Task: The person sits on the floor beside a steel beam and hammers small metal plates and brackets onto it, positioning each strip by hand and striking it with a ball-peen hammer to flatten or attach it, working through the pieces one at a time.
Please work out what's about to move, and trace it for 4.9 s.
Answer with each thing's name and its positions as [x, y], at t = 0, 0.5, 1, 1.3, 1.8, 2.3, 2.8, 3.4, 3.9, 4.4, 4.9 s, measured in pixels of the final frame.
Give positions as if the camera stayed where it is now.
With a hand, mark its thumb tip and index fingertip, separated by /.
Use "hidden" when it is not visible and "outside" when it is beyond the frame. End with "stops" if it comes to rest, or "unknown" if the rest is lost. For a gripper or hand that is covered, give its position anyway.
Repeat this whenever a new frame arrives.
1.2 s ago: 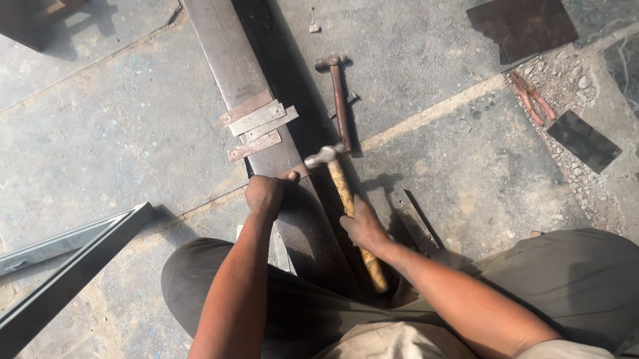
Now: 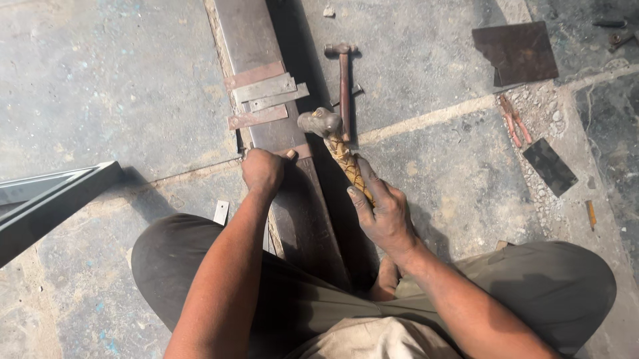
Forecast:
yellow-handled ball-peen hammer: [351, 170] [344, 181] [348, 164] [355, 170] [356, 193] [367, 187] [382, 186] [377, 168] [350, 176] [363, 196] [369, 180]
left hand: [292, 154]/[266, 164] [287, 154]/[265, 162] [286, 153]/[264, 162] [288, 152]/[263, 160] [293, 151]/[266, 160] [295, 150]/[265, 159] [294, 150]/[262, 159] [292, 149]/[265, 157] [291, 150]/[267, 160] [290, 149]/[262, 158] [288, 153]/[268, 131]
right hand: [349, 188]/[357, 155] [350, 195]/[357, 163] [349, 187]/[357, 156] [351, 178]/[360, 148] [351, 185]/[353, 167] [355, 183]/[360, 163] [369, 181]/[373, 166] [365, 183]/[376, 149] [351, 206]/[364, 186] [352, 199]/[354, 196] [357, 190]/[358, 183]

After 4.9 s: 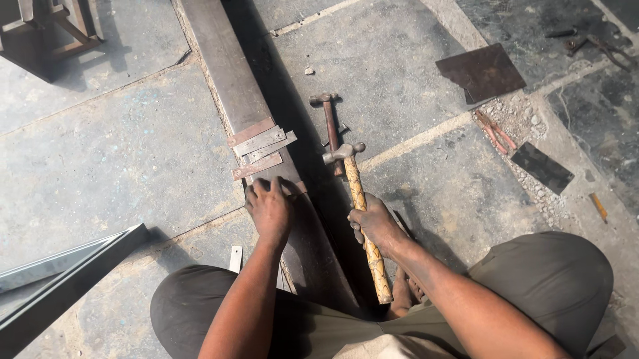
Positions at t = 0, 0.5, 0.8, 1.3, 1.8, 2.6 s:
yellow-handled ball-peen hammer: [360, 206] [356, 199] [344, 195] [332, 208] [327, 214] [325, 211]
small rusty metal strip: [288, 189] [289, 198] [287, 202] [285, 203] [283, 195] [280, 193]
left hand: [288, 194]/[268, 178] [292, 207]/[276, 196] [287, 204]/[254, 204] [281, 205]/[257, 210] [277, 182]/[272, 182] [271, 185]/[268, 189]
right hand: [351, 217]/[352, 210] [351, 213]/[356, 202] [351, 218]/[358, 205] [349, 229]/[349, 209] [336, 235]/[327, 198] [341, 234]/[326, 196]

